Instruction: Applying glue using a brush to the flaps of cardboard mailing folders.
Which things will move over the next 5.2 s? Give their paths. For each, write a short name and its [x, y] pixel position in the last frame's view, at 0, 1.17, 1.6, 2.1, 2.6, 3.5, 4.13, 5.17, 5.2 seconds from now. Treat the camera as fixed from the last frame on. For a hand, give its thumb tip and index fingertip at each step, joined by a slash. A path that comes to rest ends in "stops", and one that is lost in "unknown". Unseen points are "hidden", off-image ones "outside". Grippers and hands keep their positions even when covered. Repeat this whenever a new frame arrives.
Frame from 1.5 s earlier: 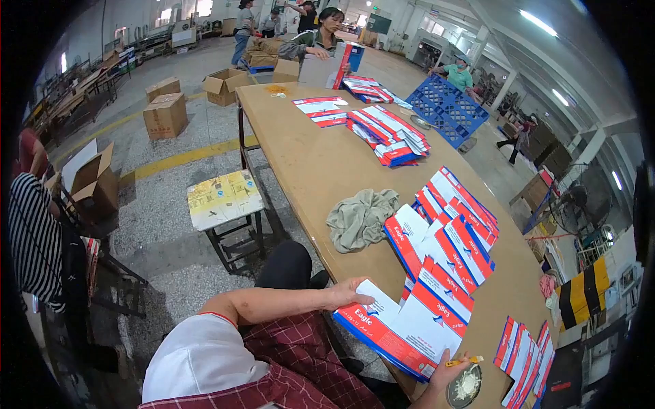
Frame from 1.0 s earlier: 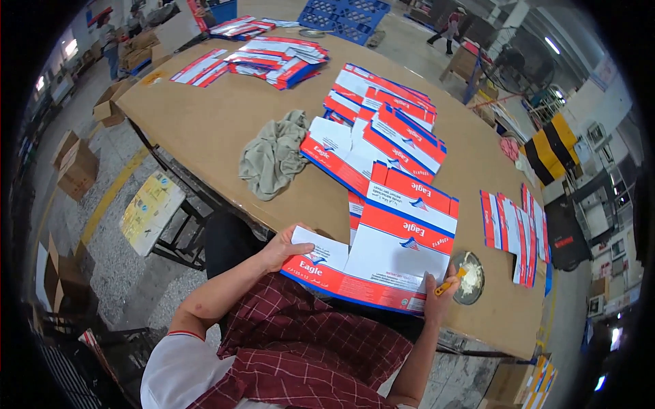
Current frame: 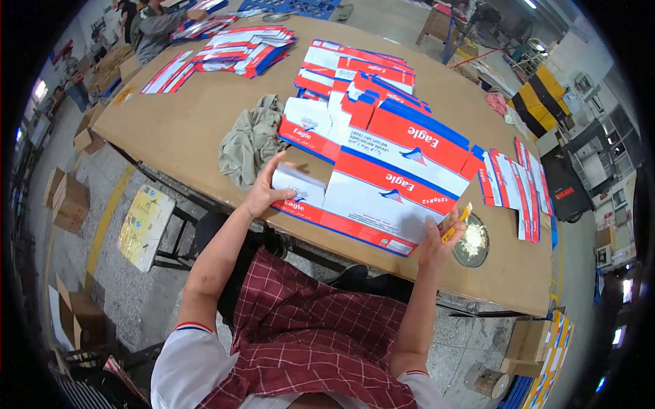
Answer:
yellow-handled glue brush: [456, 224] [412, 224] [410, 239] [375, 237] [358, 248] [353, 248] [365, 239] [367, 228] [366, 229]
stack of red, white and blue cardboard folders: [391, 184] [386, 201] stops
left hand: [293, 193]/[288, 160] [312, 215]/[323, 197] [303, 221]/[313, 213] [308, 229]/[305, 230] [313, 229]/[312, 228] [315, 227]/[314, 227] [310, 227]/[308, 227] stops
right hand: [428, 225]/[453, 222] [403, 248]/[407, 241] [444, 244]/[425, 237] [381, 250]/[380, 245] [358, 253]/[362, 250] [351, 250]/[355, 250] [370, 235]/[366, 240] [387, 222]/[367, 228] [383, 222]/[365, 228]

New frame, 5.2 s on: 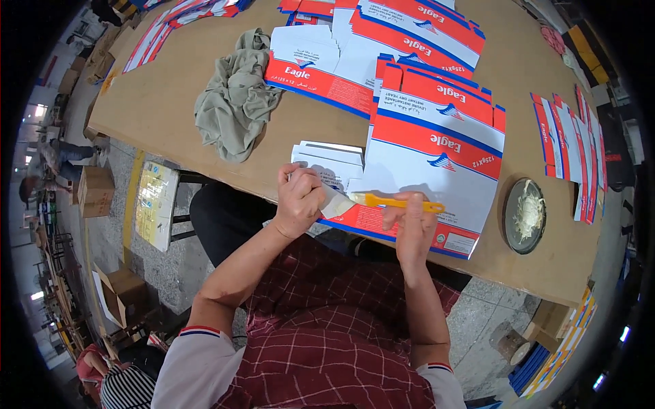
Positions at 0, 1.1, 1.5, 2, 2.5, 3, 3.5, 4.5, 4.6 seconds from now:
yellow-handled glue brush: [395, 202] [395, 225] [424, 204] [422, 215] [424, 212] [427, 209] [436, 213] [438, 223] [436, 222]
red, white and blue cardboard folder: [394, 43] [394, 43] [394, 43] [394, 43] [396, 37] [392, 28] outside outside outside
left hand: [321, 196]/[319, 196] [323, 194]/[321, 194] [328, 178]/[325, 174] [350, 221]/[346, 176] [336, 105]/[369, 89] [342, 74]/[363, 65] outside outside outside
right hand: [419, 195]/[394, 199] [397, 216]/[400, 223] [438, 211]/[434, 203] [402, 215]/[416, 210] unknown

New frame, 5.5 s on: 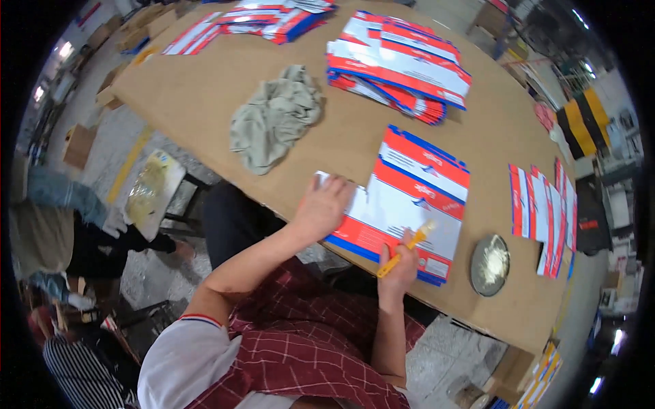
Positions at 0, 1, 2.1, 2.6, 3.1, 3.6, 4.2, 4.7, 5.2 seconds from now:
yellow-handled glue brush: [405, 249] [408, 258] [408, 252] [505, 304] [498, 294] [494, 302] [422, 233] [399, 237] [407, 238]
stack of red, white and blue cardboard folders: [411, 203] [411, 203] [414, 207] [418, 221] [425, 220] [422, 220] [420, 212] stops
left hand: [342, 210]/[354, 190] [350, 214]/[355, 199] [339, 208]/[352, 196] [331, 210]/[339, 211] [335, 210]/[344, 209] [345, 219]/[349, 217] stops
right hand: [388, 250]/[402, 249] [391, 256]/[404, 256] [387, 250]/[401, 249] [513, 312]/[506, 305] [500, 292]/[496, 289] [497, 307]/[492, 310] [422, 222]/[411, 226] [398, 226]/[389, 234] [405, 227]/[395, 232]

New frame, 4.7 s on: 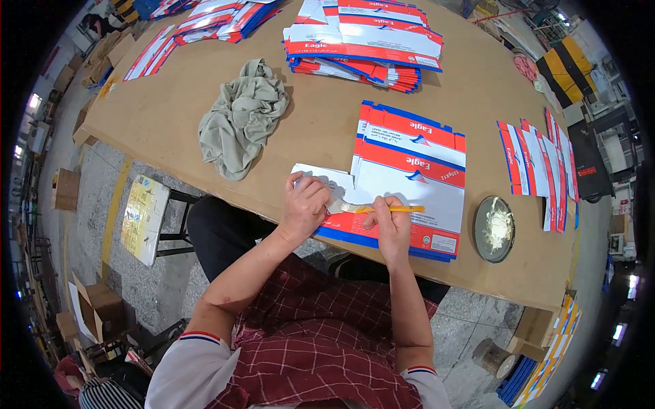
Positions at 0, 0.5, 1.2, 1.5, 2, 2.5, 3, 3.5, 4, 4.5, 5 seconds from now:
yellow-handled glue brush: [384, 210] [392, 209] [381, 193] [380, 194] [378, 188] [374, 191] [378, 193] [380, 193] [411, 202] [393, 170] [403, 181]
stack of red, white and blue cardboard folders: [401, 180] [402, 180] [403, 180] [402, 180] [401, 179] [400, 179] [400, 178] [401, 177] [402, 180] [383, 155] [385, 165]
left hand: [321, 200]/[324, 200] [320, 199]/[324, 199] [322, 200]/[325, 200] [321, 200]/[324, 199] [321, 201]/[324, 201] [320, 200]/[324, 200] [318, 200]/[323, 201] [322, 200]/[324, 200] [345, 201]/[344, 198] [344, 192]/[339, 192] [344, 195]/[338, 193]
right hand: [381, 198]/[373, 208] [388, 198]/[379, 205] [369, 183]/[362, 198] [373, 183]/[366, 202] [369, 180]/[362, 199] [364, 186]/[358, 201] [367, 185]/[362, 201] [367, 187]/[362, 204] [414, 193]/[419, 197] [407, 188]/[406, 189] [408, 184]/[407, 178]

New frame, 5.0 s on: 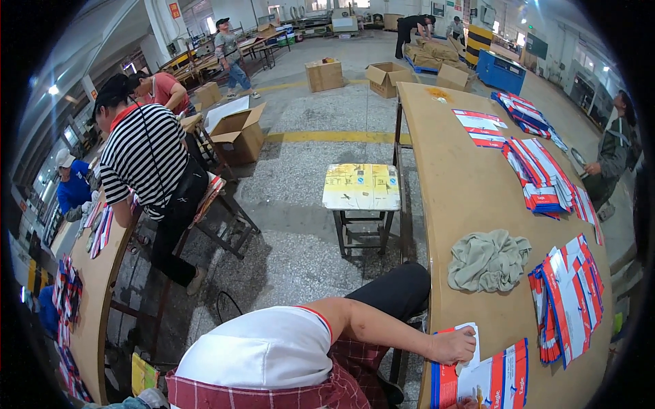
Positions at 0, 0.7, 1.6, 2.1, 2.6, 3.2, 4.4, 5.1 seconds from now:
yellow-handled glue brush: [478, 396] [478, 385] [329, 348] [322, 349] [381, 353] [429, 373] [471, 392] [469, 390]
stack of red, white and blue cardboard folders: [489, 378] [490, 382] [488, 391] [497, 393] [491, 396] [499, 397] [485, 395] [486, 395]
left hand: [457, 363]/[459, 359] [457, 360]/[460, 356] [455, 358]/[455, 354] [459, 362]/[457, 359] [460, 366]/[459, 362] [463, 369]/[464, 364] [450, 347]/[453, 351] [451, 346]/[454, 351]
right hand: [478, 400]/[480, 397] outside/[457, 403] [326, 395]/[291, 383] [337, 391]/[320, 391] [374, 370]/[375, 383] [430, 377]/[433, 387] [480, 386]/[468, 390] [479, 383]/[468, 389]

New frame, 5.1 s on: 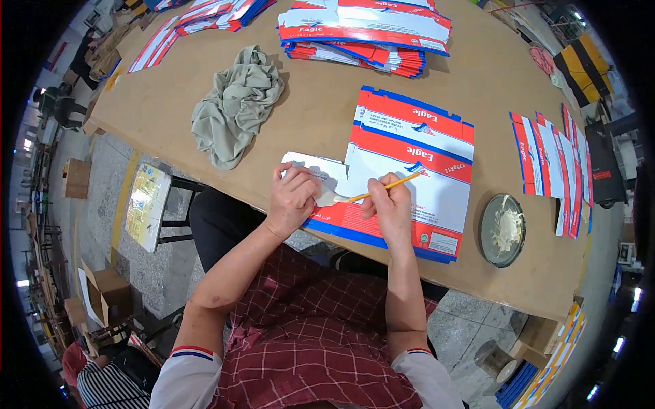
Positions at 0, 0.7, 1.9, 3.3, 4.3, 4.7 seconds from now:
yellow-handled glue brush: [379, 190] [378, 188] [414, 181] [405, 198] [384, 207] [378, 206]
left hand: [307, 190]/[312, 192] [307, 191]/[312, 193] [340, 213]/[336, 179] [314, 210]/[321, 190] [310, 193]/[313, 194] [312, 193]/[315, 192]
right hand: [376, 176]/[376, 191] [372, 177]/[375, 190] [420, 173]/[419, 177] [411, 188]/[410, 194] [380, 198]/[382, 206] [369, 197]/[374, 204]

